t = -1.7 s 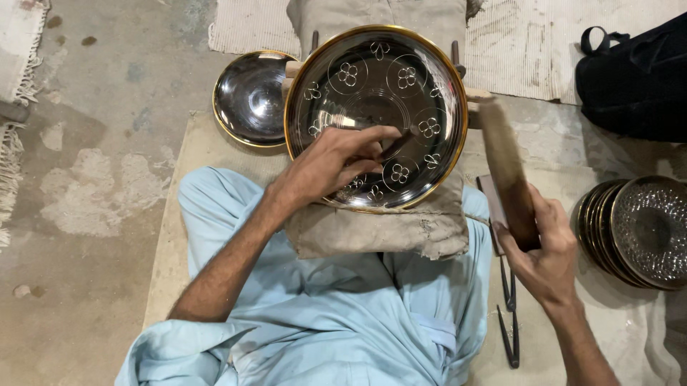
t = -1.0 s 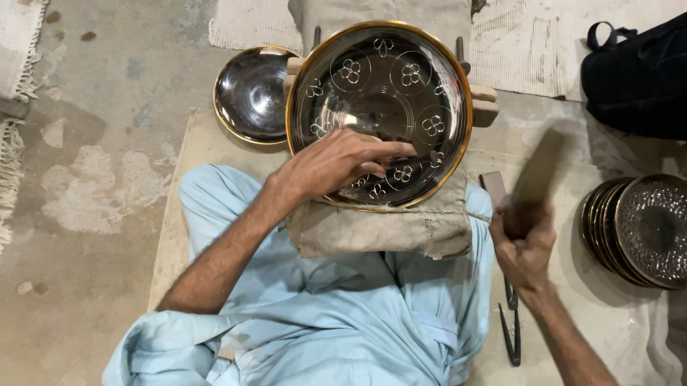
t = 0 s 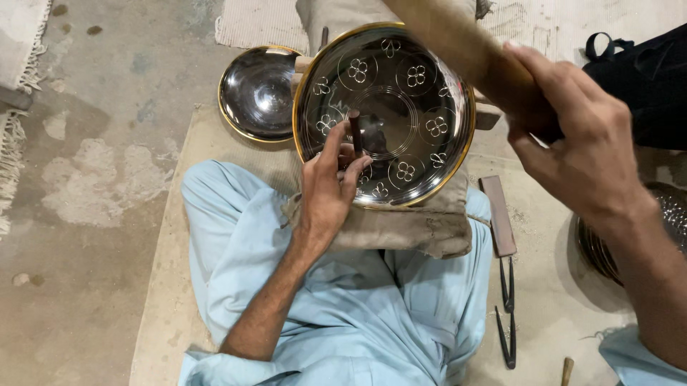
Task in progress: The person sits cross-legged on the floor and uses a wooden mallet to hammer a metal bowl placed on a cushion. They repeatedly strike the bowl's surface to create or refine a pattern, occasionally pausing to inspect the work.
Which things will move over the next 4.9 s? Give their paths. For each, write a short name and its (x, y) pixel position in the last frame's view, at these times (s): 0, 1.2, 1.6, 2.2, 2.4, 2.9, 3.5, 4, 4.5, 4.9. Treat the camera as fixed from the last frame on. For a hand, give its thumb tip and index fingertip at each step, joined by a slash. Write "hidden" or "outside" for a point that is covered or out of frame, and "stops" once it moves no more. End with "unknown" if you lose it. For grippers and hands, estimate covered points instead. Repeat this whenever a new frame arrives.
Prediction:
wooden mallet stick: (488, 66) (456, 81) (453, 82) (475, 89) (492, 88) (511, 101) (479, 146) (504, 158) (553, 173) (526, 191)
small dark metal chisel: (356, 135) (342, 142) (350, 138) (375, 135) (380, 136) (388, 138) (394, 150) (397, 140) (418, 168) (413, 161)
left hand: (368, 159)/(348, 119) (364, 157)/(340, 132) (367, 158)/(347, 126) (374, 160)/(368, 121) (377, 164)/(372, 124) (379, 166)/(382, 127) (383, 178)/(400, 141) (382, 167)/(397, 128) (387, 177)/(422, 158) (386, 172)/(419, 147)
right hand: (511, 113)/(512, 43) (504, 107)/(457, 47) (500, 106)/(459, 57) (514, 130)/(504, 77) (518, 133)/(512, 74) (512, 152)/(527, 104) (510, 187)/(505, 146) (518, 204)/(531, 158) (510, 198)/(532, 181) (508, 197)/(532, 170)

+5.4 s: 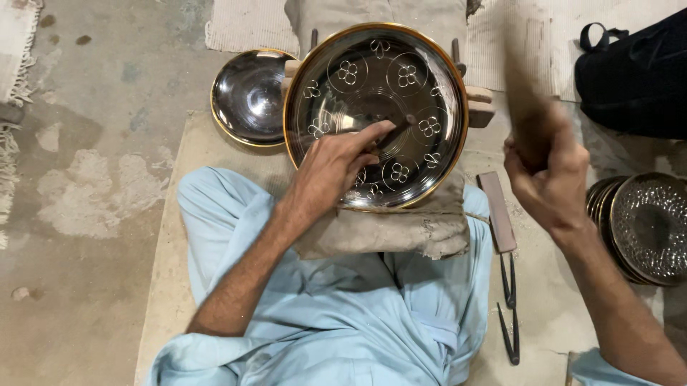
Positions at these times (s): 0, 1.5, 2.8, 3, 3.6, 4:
wooden mallet stick: (526, 94) (469, 79) (453, 68) (470, 79) (473, 73) (470, 85)
small dark metal chisel: (393, 135) (338, 130) (340, 125) (349, 123) (359, 118) (368, 121)
left hand: (373, 160)/(389, 119) (356, 149)/(333, 121) (359, 145)/(336, 113) (362, 147)/(342, 111) (368, 147)/(352, 107) (370, 150)/(362, 112)
right hand: (506, 144)/(512, 118) (501, 75)/(436, 54) (479, 85)/(445, 34) (511, 91)/(459, 56) (504, 105)/(473, 53) (514, 109)/(493, 59)

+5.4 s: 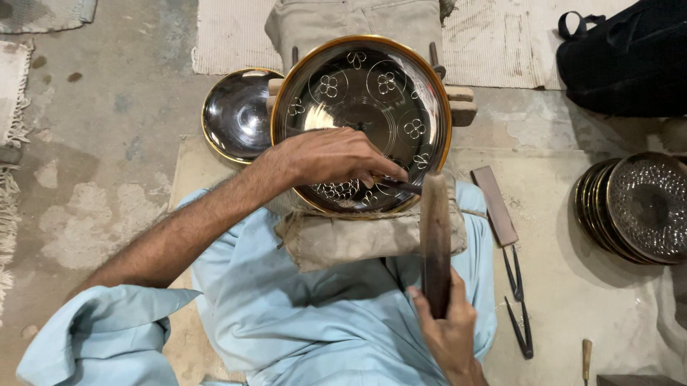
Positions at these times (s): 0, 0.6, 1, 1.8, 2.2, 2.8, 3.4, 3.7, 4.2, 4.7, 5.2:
wooden mallet stick: (435, 247) (483, 267) (466, 256) (478, 233) (476, 254) (455, 271) (488, 245) (452, 247) (464, 219) (448, 229) (479, 250)
small dark metal chisel: (399, 186) (399, 187) (396, 179) (391, 166) (390, 178) (385, 169) (386, 174) (388, 171) (381, 158) (385, 169) (385, 173)
left hand: (377, 177)/(408, 173) (370, 183)/(402, 175) (363, 173)/(402, 164) (369, 179)/(399, 154) (367, 178)/(397, 165) (361, 174)/(389, 159) (362, 183)/(395, 164) (360, 180)/(388, 162) (361, 177)/(386, 143) (360, 182)/(390, 160) (358, 185)/(390, 162)
right hand: (416, 294)/(447, 271) (425, 290)/(449, 272) (427, 284)/(448, 268) (445, 281)/(480, 249) (427, 285)/(469, 255) (424, 283)/(445, 268) (431, 279)/(467, 250) (431, 280)/(463, 252) (444, 270)/(475, 236) (436, 280)/(462, 245) (440, 277)/(467, 253)

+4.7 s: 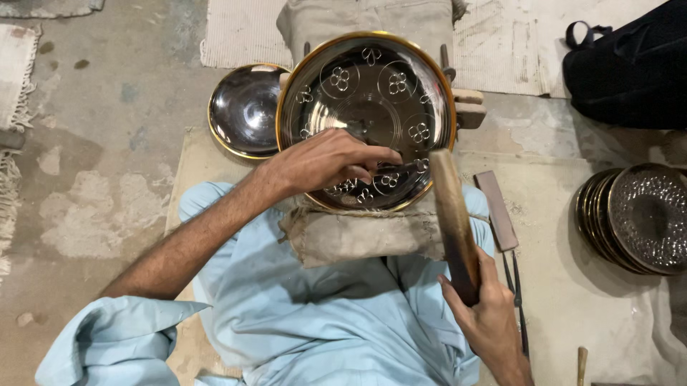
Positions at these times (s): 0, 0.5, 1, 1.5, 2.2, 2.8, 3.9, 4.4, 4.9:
wooden mallet stick: (455, 231) (486, 253) (486, 197) (455, 99) (431, 71) (468, 108) (488, 142) (472, 180) (486, 120)
small dark metal chisel: (395, 167) (395, 171) (349, 141) (338, 142) (327, 141) (327, 144) (374, 157) (351, 144) (347, 141)
left hand: (370, 180)/(400, 158) (367, 183)/(401, 160) (348, 170)/(346, 124) (343, 169)/(332, 125) (341, 167)/(323, 130) (342, 167)/(319, 129) (355, 180)/(379, 143) (356, 170)/(350, 127) (350, 165)/(341, 126)
right hand: (441, 281)/(469, 247) (445, 278)/(474, 255) (475, 248)/(505, 206) (488, 151)/(482, 91) (470, 123)/(443, 65) (476, 121)/(433, 81) (481, 202)/(496, 147) (489, 229)/(495, 177) (490, 135)/(465, 93)

